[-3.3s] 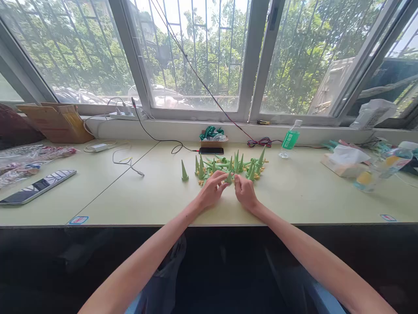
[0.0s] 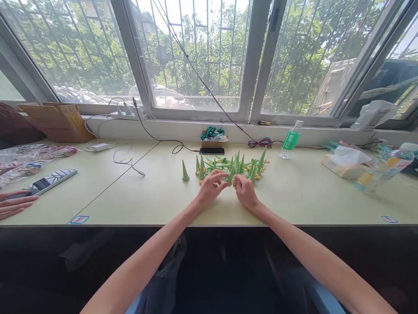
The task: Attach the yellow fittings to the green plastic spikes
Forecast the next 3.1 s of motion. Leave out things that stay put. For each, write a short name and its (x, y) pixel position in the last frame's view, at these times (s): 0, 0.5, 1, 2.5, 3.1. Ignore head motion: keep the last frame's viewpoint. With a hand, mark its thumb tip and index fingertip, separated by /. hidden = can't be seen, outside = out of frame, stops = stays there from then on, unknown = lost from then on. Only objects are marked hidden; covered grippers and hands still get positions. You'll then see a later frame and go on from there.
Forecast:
green plastic spike: (230, 178) (229, 176) (230, 180) (224, 186) (225, 185)
left hand: (230, 182)/(230, 177) (224, 172)/(224, 190) unknown

